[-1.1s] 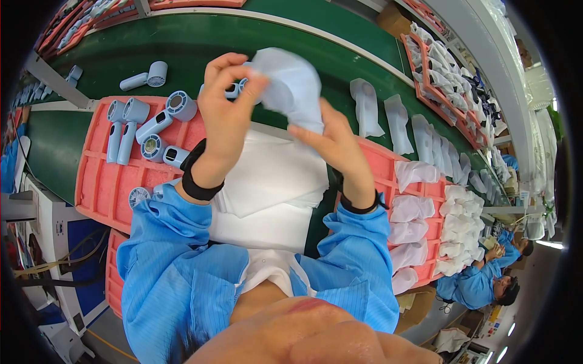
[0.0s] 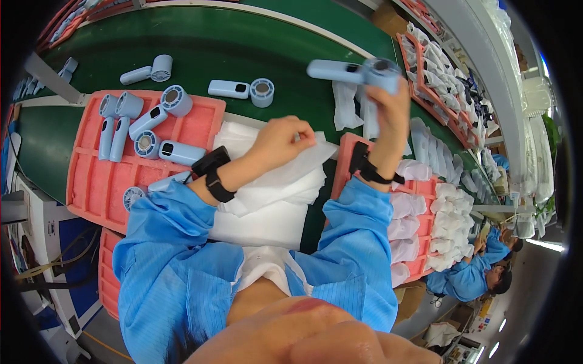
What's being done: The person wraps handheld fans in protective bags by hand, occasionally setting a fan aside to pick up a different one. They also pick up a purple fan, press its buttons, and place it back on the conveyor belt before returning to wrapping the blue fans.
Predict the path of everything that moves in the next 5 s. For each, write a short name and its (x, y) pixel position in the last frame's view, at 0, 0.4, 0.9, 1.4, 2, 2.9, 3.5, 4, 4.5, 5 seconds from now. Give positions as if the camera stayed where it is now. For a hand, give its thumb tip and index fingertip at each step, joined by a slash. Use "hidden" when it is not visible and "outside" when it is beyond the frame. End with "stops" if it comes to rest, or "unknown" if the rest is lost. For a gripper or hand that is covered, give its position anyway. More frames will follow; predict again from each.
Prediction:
light blue handheld fan: (357, 73) (372, 128) (329, 117) (349, 106) (334, 97) (308, 95) (312, 85) (312, 103) (317, 95) (362, 100)
translucent white protective bag: (296, 166) (314, 135) (310, 98) (323, 95) (332, 92) (316, 96) (315, 83) (318, 102) (318, 94) (363, 97)
translucent white protective bag: hidden (312, 174) (312, 174) (312, 174) (312, 174) (312, 174) (312, 174) (312, 174) (312, 174) (294, 175)
left hand: (311, 145)/(307, 141) (315, 115)/(312, 116) (290, 76)/(298, 79) (308, 103)/(304, 100) (319, 126)/(329, 104) (308, 108)/(294, 76) (292, 91)/(283, 89) (279, 78)/(282, 89) (297, 98)/(286, 79) (314, 158)/(313, 149)
right hand: (369, 91)/(375, 66) (385, 143)/(388, 103) (328, 131)/(331, 99) (340, 120)/(352, 89) (314, 113)/(335, 78) (328, 109)/(334, 95) (318, 111)/(330, 98) (321, 134)/(328, 113) (314, 122)/(328, 110) (350, 113)/(364, 96)

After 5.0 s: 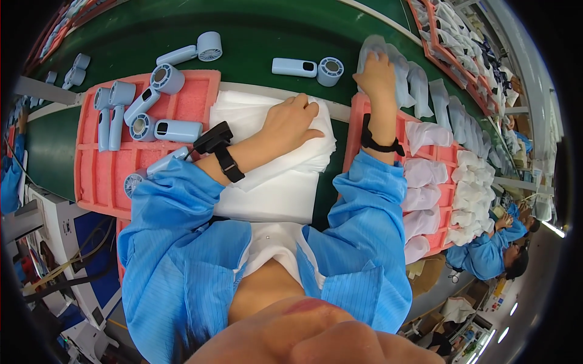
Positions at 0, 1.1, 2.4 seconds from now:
light blue handheld fan: (373, 56) (399, 63) (399, 63)
translucent white protective bag: (373, 53) (399, 61) (399, 61)
light blue handheld fan: (310, 69) (332, 73) (315, 37)
translucent white protective bag: (291, 146) (284, 55) (321, 28)
left hand: (317, 125)/(314, 113) (277, 39)/(280, 31) (290, 58)/(273, 18)
right hand: (359, 72)/(374, 52) (326, 95)/(327, 49) (313, 78)/(320, 48)

